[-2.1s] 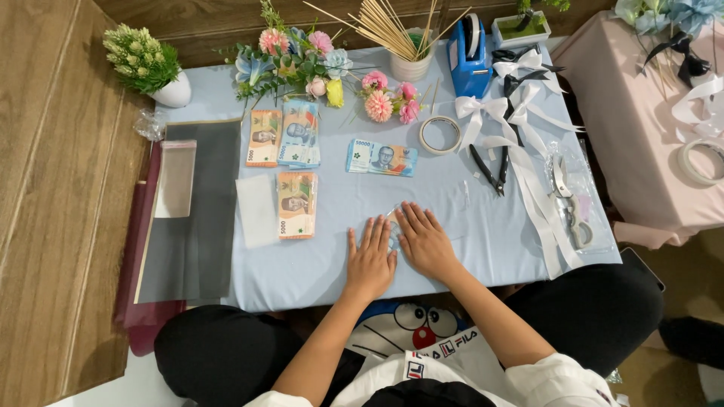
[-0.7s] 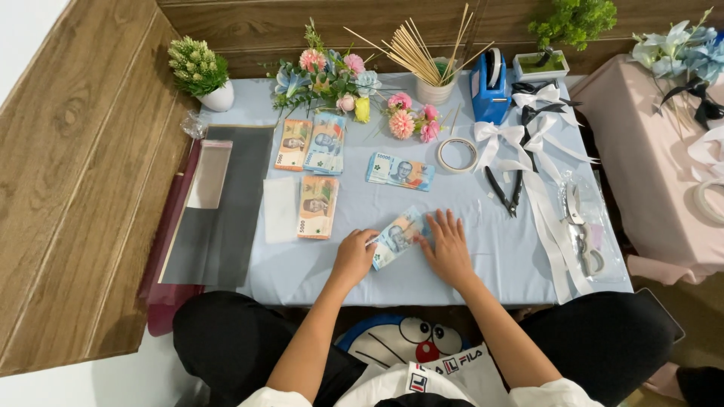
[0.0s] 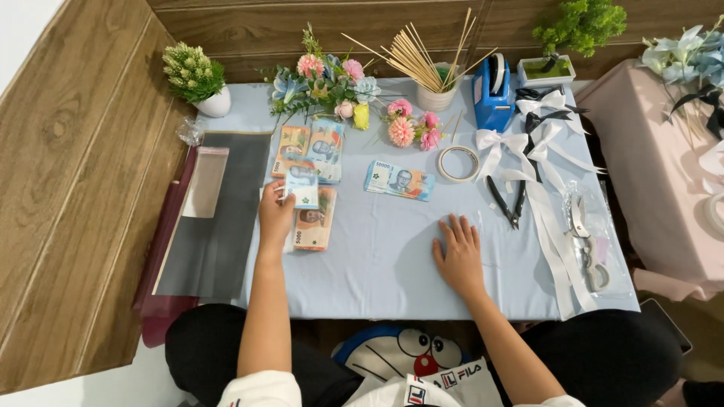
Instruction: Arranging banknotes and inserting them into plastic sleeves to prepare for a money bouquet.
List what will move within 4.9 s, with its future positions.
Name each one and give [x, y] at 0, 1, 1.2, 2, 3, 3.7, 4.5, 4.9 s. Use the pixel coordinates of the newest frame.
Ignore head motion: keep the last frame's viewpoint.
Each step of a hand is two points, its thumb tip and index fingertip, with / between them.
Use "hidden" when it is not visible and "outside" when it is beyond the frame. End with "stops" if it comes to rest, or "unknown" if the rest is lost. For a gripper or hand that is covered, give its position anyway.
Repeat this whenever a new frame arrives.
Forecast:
blue banknote in clear sleeve: [301, 183] [325, 150] stops
clear plastic sleeve: hidden hidden hidden [276, 215] [279, 205] [409, 273] stops
left hand: [291, 196]/[282, 183] [310, 167]/[302, 158] [310, 192]/[290, 179] [278, 220]/[254, 221] [278, 210]/[276, 195] [413, 263]/[413, 256] [409, 263]/[410, 267] [407, 267]/[409, 261]
right hand: [436, 243]/[441, 223] [435, 242]/[440, 224] [435, 242]/[440, 224] [436, 242]/[440, 225] [443, 243]/[443, 235] [420, 264]/[419, 243] [409, 272]/[412, 250] [413, 266]/[413, 255]

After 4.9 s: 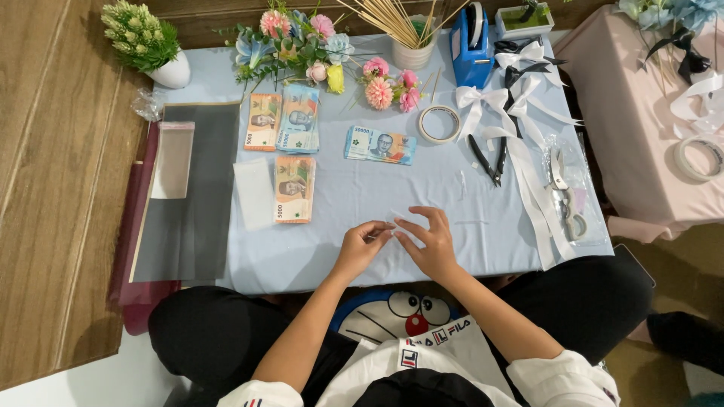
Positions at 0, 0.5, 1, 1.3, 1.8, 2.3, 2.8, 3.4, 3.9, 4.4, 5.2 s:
clear plastic sleeve: [391, 243] [392, 243] [393, 250] [391, 251] [383, 252] [377, 248] [321, 211] [297, 197] [311, 200] [333, 205] [349, 213]
blue 50000 banknote: [380, 145] [380, 145] [380, 145] [380, 145] [380, 145] [380, 145] [380, 145] [377, 143] [384, 148] [408, 203] [358, 253]
left hand: [392, 233]/[394, 227] [389, 235]/[395, 231] [396, 233]/[396, 235] [390, 234]/[390, 236] [391, 238]/[385, 218] [375, 227]/[375, 224] [308, 200]/[302, 192] [291, 196]/[286, 185] [307, 196]/[305, 191] [330, 208]/[327, 194] [345, 211]/[340, 196]
right hand: [398, 231]/[397, 220] [397, 231]/[398, 229] [402, 224]/[405, 225] [411, 213]/[413, 211] [402, 225]/[402, 223] [412, 207]/[410, 213] [421, 187]/[422, 173] [399, 154]/[406, 133] [401, 152]/[404, 147] [431, 209]/[436, 201] [382, 276]/[366, 267]

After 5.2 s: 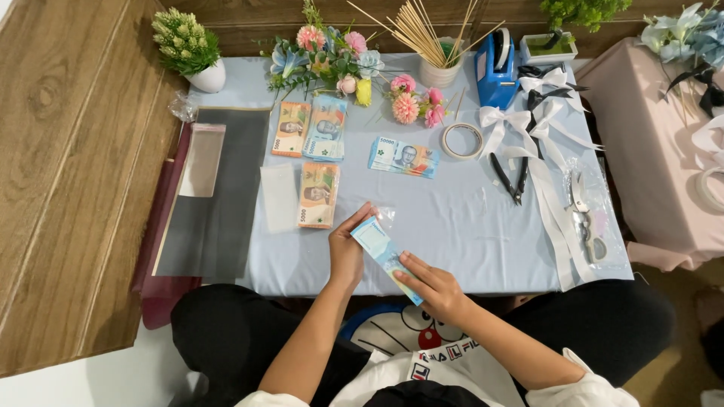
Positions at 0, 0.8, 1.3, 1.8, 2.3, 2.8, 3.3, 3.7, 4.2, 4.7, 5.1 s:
clear plastic sleeve: [377, 220] [372, 214] [377, 216] [394, 222] [403, 232] [411, 226] [407, 226] [402, 230] [400, 229] [394, 224] [384, 212]
blue 50000 banknote: [387, 259] [390, 252] [393, 247] [407, 242] [412, 243] [416, 233] [408, 226] [403, 230] [401, 229] [395, 224] [385, 212]
left hand: [373, 217]/[369, 204] [368, 223]/[362, 199] [376, 231]/[370, 206] [392, 242]/[390, 218] [399, 250]/[397, 227] [414, 259]/[414, 235] [381, 223]/[356, 215] [376, 219]/[371, 215] [379, 220]/[375, 216] [373, 218]/[368, 217] [359, 214]/[355, 208]
right hand: [409, 283]/[393, 274] [418, 276]/[395, 259] [419, 274]/[397, 254] [426, 262]/[407, 236] [427, 258]/[413, 232] [428, 253]/[422, 227] [421, 236]/[424, 228] [422, 243]/[424, 242] [414, 241]/[421, 249] [422, 239]/[426, 242] [463, 207]/[449, 206]

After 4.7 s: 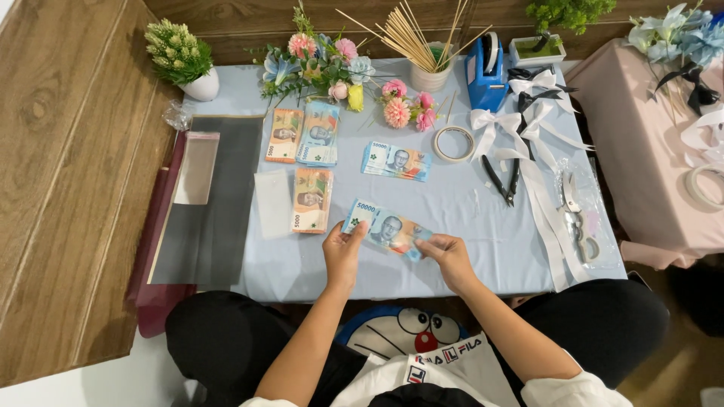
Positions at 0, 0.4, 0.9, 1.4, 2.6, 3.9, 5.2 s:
clear plastic sleeve: [387, 228] [377, 216] [399, 230] [395, 233] [394, 232] [390, 233] [407, 241]
blue 50000 banknote: [387, 228] [377, 216] [399, 230] [395, 230] [395, 230] [390, 232] [407, 241]
left hand: [365, 223]/[361, 222] [352, 219]/[348, 213] [412, 271]/[411, 259] [397, 289]/[392, 265] [391, 285]/[391, 273] [384, 256]/[385, 247] [413, 267]/[421, 262]
right hand: [416, 242]/[419, 246] [455, 210]/[442, 209] [421, 244]/[411, 235] [393, 275]/[387, 257] [389, 237]/[380, 220] [399, 220]/[389, 209] [416, 244]/[411, 232]

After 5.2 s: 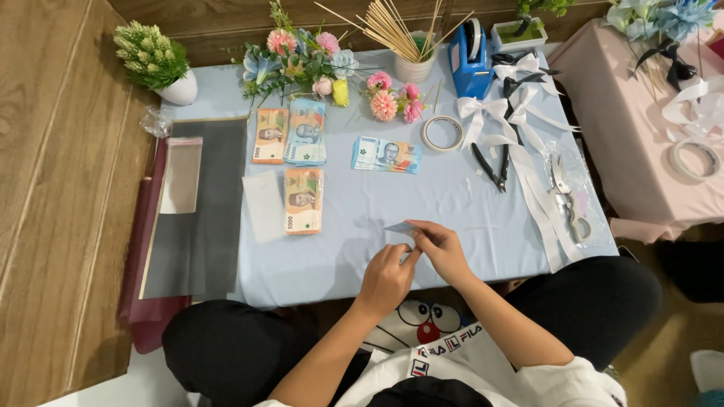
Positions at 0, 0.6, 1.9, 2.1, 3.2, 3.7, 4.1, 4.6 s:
clear plastic sleeve: [403, 232] [404, 251] [398, 256] [399, 259] [312, 169] [306, 128] stops
blue 50000 banknote: [403, 232] [404, 251] [398, 256] [399, 259] [312, 169] [306, 128] stops
orange banknote in clear sleeve: [302, 200] [302, 200] [302, 200] [302, 200] [302, 200] [302, 200] [298, 197] [378, 241]
left hand: [411, 257]/[419, 252] [398, 243]/[380, 231] [390, 246]/[390, 239] [387, 247]/[386, 244] [306, 183]/[298, 171] [306, 149]/[275, 146] [282, 182]/[272, 174] [404, 245]/[400, 237]
right hand: [413, 234]/[406, 222] [407, 235]/[404, 226] [409, 245]/[409, 236] [410, 247]/[410, 242] [452, 200]/[456, 195] [450, 199]/[456, 193] [452, 200]/[457, 194] [416, 225]/[400, 213]

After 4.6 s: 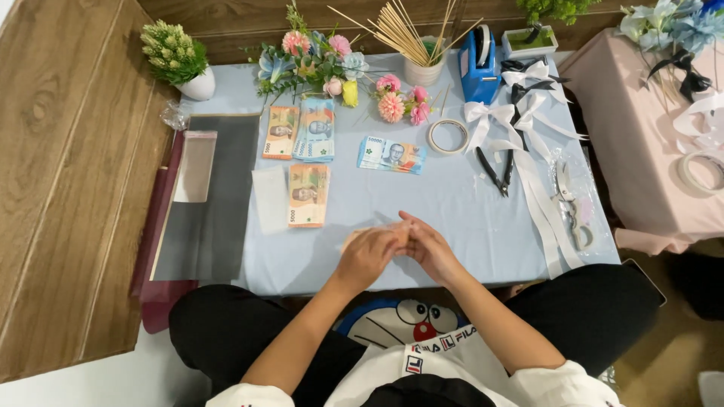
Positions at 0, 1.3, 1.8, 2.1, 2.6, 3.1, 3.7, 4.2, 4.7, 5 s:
orange banknote in clear sleeve: [376, 236] [403, 243] [402, 228] [400, 220] [396, 211] [393, 210] [394, 214] stops
left hand: [403, 243]/[399, 234] [400, 243]/[399, 240] [381, 238]/[382, 226] [371, 236]/[368, 220] [388, 259]/[376, 234] [396, 260]/[372, 234] [378, 244]/[374, 236] [390, 255]/[387, 243] [386, 258]/[388, 242] [387, 247]/[387, 246]
right hand: [416, 225]/[402, 213] [412, 233]/[414, 233] [440, 207]/[441, 205] [448, 204]/[447, 200] [384, 260]/[374, 237] [381, 241]/[376, 217] [398, 229]/[393, 224] [389, 241]/[386, 235] [389, 235]/[385, 219] [394, 242]/[387, 236]

